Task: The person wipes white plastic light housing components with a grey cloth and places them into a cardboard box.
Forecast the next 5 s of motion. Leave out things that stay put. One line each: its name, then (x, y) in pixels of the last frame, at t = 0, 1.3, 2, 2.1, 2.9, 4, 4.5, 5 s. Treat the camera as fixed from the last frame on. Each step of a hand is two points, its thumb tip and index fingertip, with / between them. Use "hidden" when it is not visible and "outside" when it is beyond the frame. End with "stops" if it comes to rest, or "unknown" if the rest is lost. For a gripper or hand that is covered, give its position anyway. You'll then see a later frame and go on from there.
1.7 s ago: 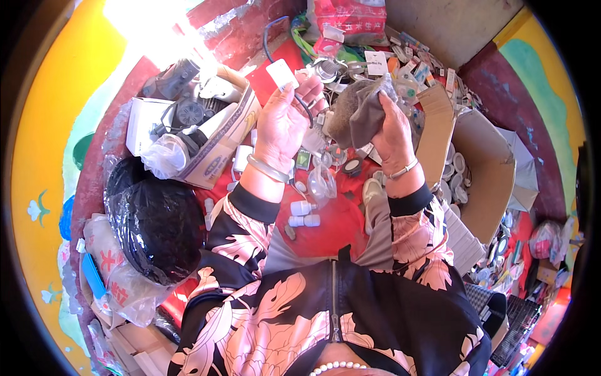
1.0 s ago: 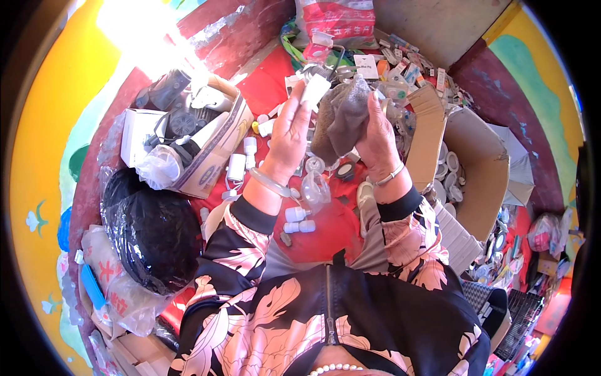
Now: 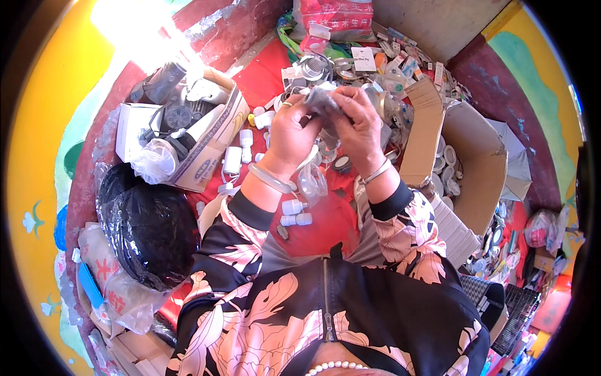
grey cloth: (323, 108) (355, 112) (352, 108) (351, 105) (321, 148) (312, 134) (318, 150) (316, 157)
small white driver box with black cable: (308, 96) (316, 97) (312, 95) (313, 96) (283, 84) (301, 93) (313, 98) (280, 84)
left hand: (323, 119)/(320, 100) (302, 98)/(312, 98) (315, 105)/(307, 90) (315, 107)/(308, 92) (276, 89)/(284, 84) (291, 91)/(302, 87) (315, 97)/(323, 90) (278, 78)/(290, 72)
right hand: (332, 111)/(327, 96) (362, 87)/(363, 78) (359, 97)/(358, 82) (358, 99)/(357, 84) (329, 127)/(313, 123) (316, 115)/(308, 98) (317, 120)/(313, 113) (308, 136)/(299, 127)

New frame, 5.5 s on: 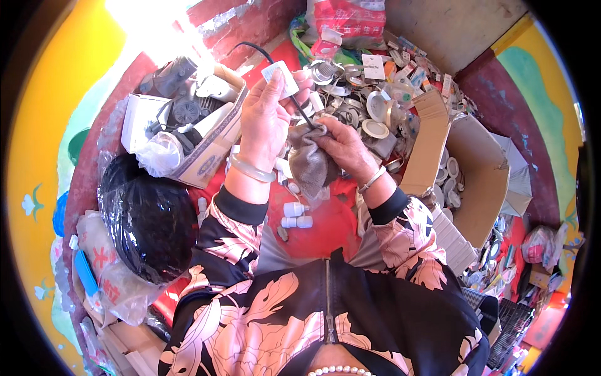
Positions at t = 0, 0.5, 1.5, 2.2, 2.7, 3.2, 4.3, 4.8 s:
grey cloth: (309, 160) (384, 140) (367, 93) (366, 108) (310, 154) (310, 137) (338, 146) (333, 152)
flat white round light housing: hidden (348, 122) (314, 100) (309, 97) (294, 88) (300, 91) (507, 149) (476, 177)
left hand: (272, 73)/(291, 70) (345, 138)/(343, 101) (278, 82)/(312, 81) (271, 81)/(305, 80) (255, 80)/(287, 77) (263, 88)/(283, 76) (338, 96)/(345, 104) (336, 114)/(335, 121)
right hand: (315, 139)/(309, 126) (362, 120)/(355, 106) (382, 93)/(385, 79) (379, 96)/(384, 81) (324, 156)/(310, 146) (312, 126)/(304, 120) (511, 160)/(508, 159) (477, 181)/(474, 182)

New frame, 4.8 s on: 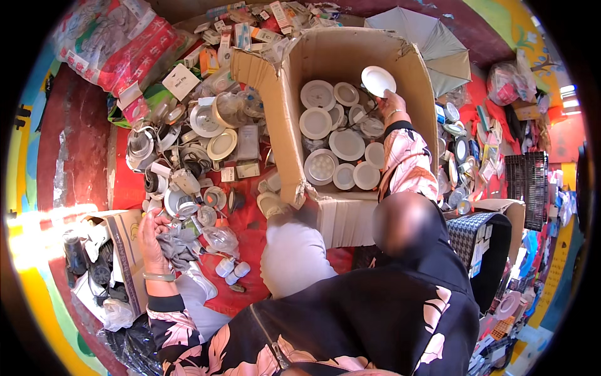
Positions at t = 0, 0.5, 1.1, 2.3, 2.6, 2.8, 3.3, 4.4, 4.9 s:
grey cloth: (178, 243) (183, 247) (138, 277) (152, 304) (149, 306) (155, 314) (133, 305) (101, 281) (108, 305)
white downlight with grey finned back: (222, 145) (222, 145) (222, 145) (133, 190) (109, 257) (110, 274) (94, 274) (130, 277) (114, 276)
left hand: (148, 215)/(159, 212) (152, 221)/(161, 217) (93, 264)/(100, 257) (107, 281)/(113, 260) (89, 289)/(102, 252) (91, 291)/(97, 267) (89, 301)/(88, 274) (99, 288)/(102, 258) (92, 294)/(96, 264)
right hand: (383, 86)/(381, 88) (372, 104)/(367, 108) (217, 115)/(221, 119) (144, 191)/(140, 192) (109, 262)/(105, 252) (101, 276)/(100, 269) (146, 302)/(134, 287) (124, 285)/(96, 279) (149, 319)/(134, 336)

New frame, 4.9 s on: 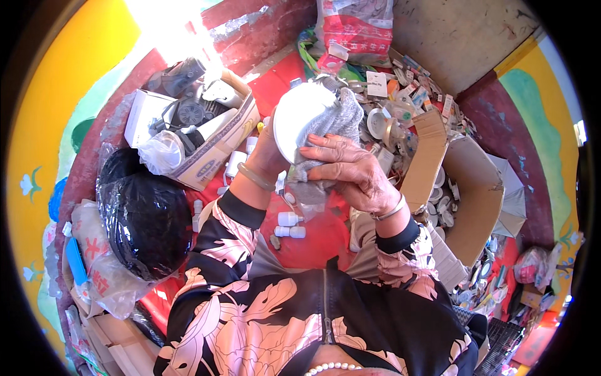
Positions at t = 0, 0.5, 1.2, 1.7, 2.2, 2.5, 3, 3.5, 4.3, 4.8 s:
grey cloth: (333, 127) (324, 150) (328, 137) (318, 161) (370, 134) (388, 114) (310, 152) (359, 142) (376, 135) (395, 149)
white downlight with grey finned back: (305, 122) (327, 120) (339, 130) (328, 127) (319, 133) (315, 128) (327, 119) (310, 126) (299, 130) (319, 144)
left hand: (284, 101)/(318, 100) (308, 110)/(328, 111) (319, 124)/(334, 118) (317, 135)/(331, 120) (308, 125)/(318, 110) (305, 119)/(321, 104) (321, 132)/(331, 116) (292, 109)/(315, 101) (272, 104)/(304, 98) (306, 120)/(327, 115)
right hand: (341, 174)/(314, 167) (346, 168)/(324, 143) (346, 153)/(329, 128) (321, 174)/(307, 166) (382, 122)/(380, 107) (399, 118)/(406, 96) (337, 160)/(320, 145) (374, 147)/(360, 139) (399, 125)/(394, 109) (416, 112)/(418, 98)

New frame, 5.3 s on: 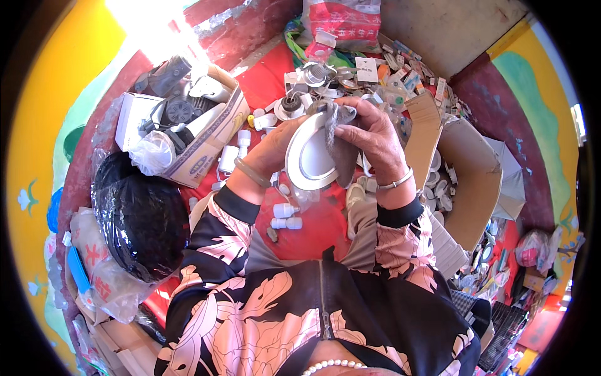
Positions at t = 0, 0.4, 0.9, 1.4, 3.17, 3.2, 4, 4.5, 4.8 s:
grey cloth: (340, 136) (349, 135) (326, 118) (326, 113) (303, 156) (303, 156) (343, 157) (320, 164) (295, 159)
white downlight with grey finned back: (313, 150) (318, 124) (316, 104) (303, 103) (291, 108) (292, 108) (310, 132) (302, 120) (289, 105)
left hand: (318, 140)/(326, 119) (289, 94)/(311, 103) (281, 94)/(314, 97) (278, 97)/(301, 94) (257, 92)/(272, 79) (257, 92)/(273, 79) (292, 106)/(306, 100) (270, 98)/(284, 90) (252, 94)/(268, 81)
right hand: (336, 127)/(336, 99) (345, 121)/(354, 108) (326, 148)/(315, 134) (326, 159)/(314, 146) (327, 119)/(324, 99) (326, 120)/(324, 101) (340, 117)/(330, 110) (336, 114)/(324, 109) (307, 134)/(303, 120)

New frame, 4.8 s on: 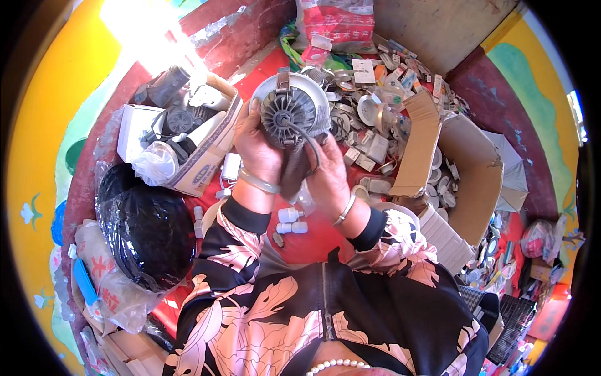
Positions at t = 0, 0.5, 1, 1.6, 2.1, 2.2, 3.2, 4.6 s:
grey cloth: (299, 164) (312, 160) (340, 164) (330, 147) (374, 111) (370, 110) (357, 131) (385, 110)
white downlight with grey finned back: (290, 111) (303, 110) (320, 125) (323, 100) (293, 84) (302, 90) (324, 121) (286, 120)
left hand: (253, 102)/(268, 88) (261, 95)/(277, 85) (284, 100)/(290, 93) (318, 116)/(325, 105) (273, 106)/(291, 85) (279, 112)/(299, 89) (290, 109)/(311, 108) (239, 102)/(264, 95)
right hand: (309, 139)/(305, 126) (334, 130)/(325, 118) (356, 114)/(347, 106) (351, 115)/(347, 107) (400, 96)/(387, 87) (399, 98)/(380, 87) (355, 119)/(353, 104) (398, 110)/(387, 99)

